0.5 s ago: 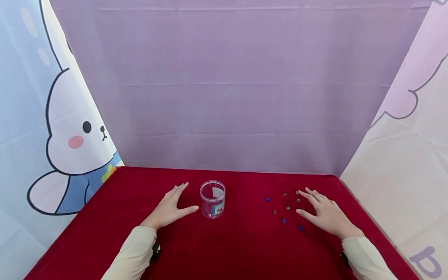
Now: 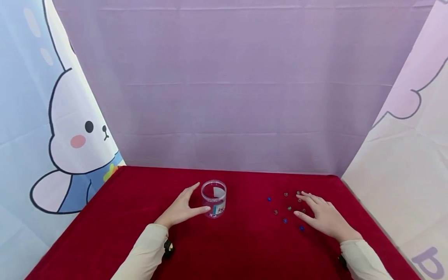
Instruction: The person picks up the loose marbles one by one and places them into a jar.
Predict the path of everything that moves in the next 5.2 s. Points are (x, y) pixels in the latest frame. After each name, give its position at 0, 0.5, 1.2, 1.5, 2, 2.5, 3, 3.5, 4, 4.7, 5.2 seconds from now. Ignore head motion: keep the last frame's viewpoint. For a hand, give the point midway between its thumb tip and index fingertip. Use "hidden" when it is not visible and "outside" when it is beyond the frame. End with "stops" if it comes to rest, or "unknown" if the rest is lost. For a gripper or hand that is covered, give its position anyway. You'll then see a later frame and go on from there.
blue marble: (302, 229) (302, 229) (302, 229) (302, 229) (302, 229) (302, 229) (302, 228) (302, 225) (298, 222) (290, 215) (281, 211)
left hand: (202, 196) (205, 195) (211, 195) stops
right hand: (296, 206) (295, 211) (293, 218) (294, 221) (296, 228) (299, 233) (300, 232) (299, 230) (297, 225) (287, 217) (280, 213)

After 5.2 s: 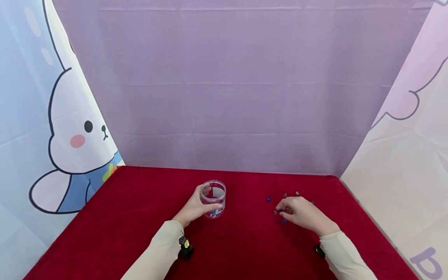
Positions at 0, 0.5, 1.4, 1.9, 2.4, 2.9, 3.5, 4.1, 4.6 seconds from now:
blue marble: (281, 211) (271, 207) (254, 199) (241, 193) (232, 190) (227, 189) (222, 187) hidden hidden
right hand: (279, 213) (270, 210) (252, 202) (239, 197) (230, 193) (224, 191) (219, 189) stops

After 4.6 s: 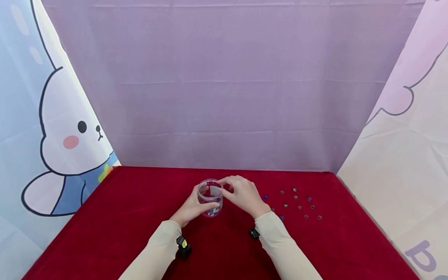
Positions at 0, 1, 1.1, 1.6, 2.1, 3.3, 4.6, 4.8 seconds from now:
right hand: (217, 188) (238, 196) (240, 197) (252, 200) (266, 204) (279, 219) (279, 218) (277, 216)

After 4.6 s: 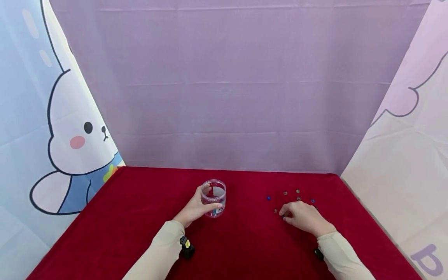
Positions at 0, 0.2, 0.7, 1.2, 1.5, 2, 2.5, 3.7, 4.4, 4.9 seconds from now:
blue marble: (283, 215) (282, 214) (276, 210) (269, 206) (263, 203) (255, 199) (245, 196) (224, 189) (221, 188) hidden
right hand: (282, 219) (280, 217) (275, 212) (267, 208) (262, 206) (252, 203) (243, 199) (222, 192) stops

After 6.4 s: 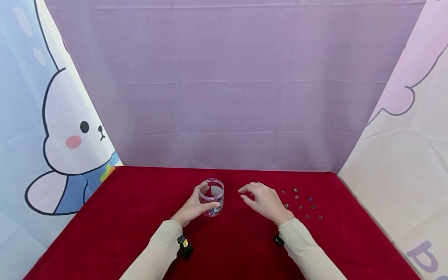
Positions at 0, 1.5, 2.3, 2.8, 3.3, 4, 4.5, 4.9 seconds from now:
dark greenish glass marble: (273, 209) (273, 209) (273, 209) (273, 209) (272, 210) (272, 207) (270, 200) (267, 197)
right hand: (239, 196) (270, 202) (271, 213) (270, 212) (270, 212) (271, 210) (269, 202) (266, 200)

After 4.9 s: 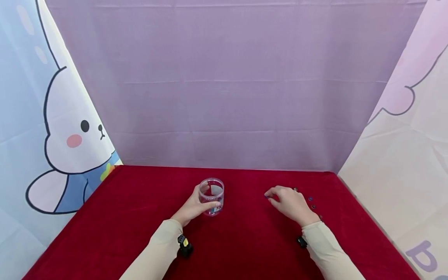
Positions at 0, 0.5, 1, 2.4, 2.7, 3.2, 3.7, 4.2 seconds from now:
dark greenish glass marble: (268, 197) (261, 194) (249, 192) (219, 186) hidden hidden hidden hidden
right hand: (267, 199) (259, 197) (246, 194) (216, 187) (216, 188) (220, 187) (231, 189) (247, 192)

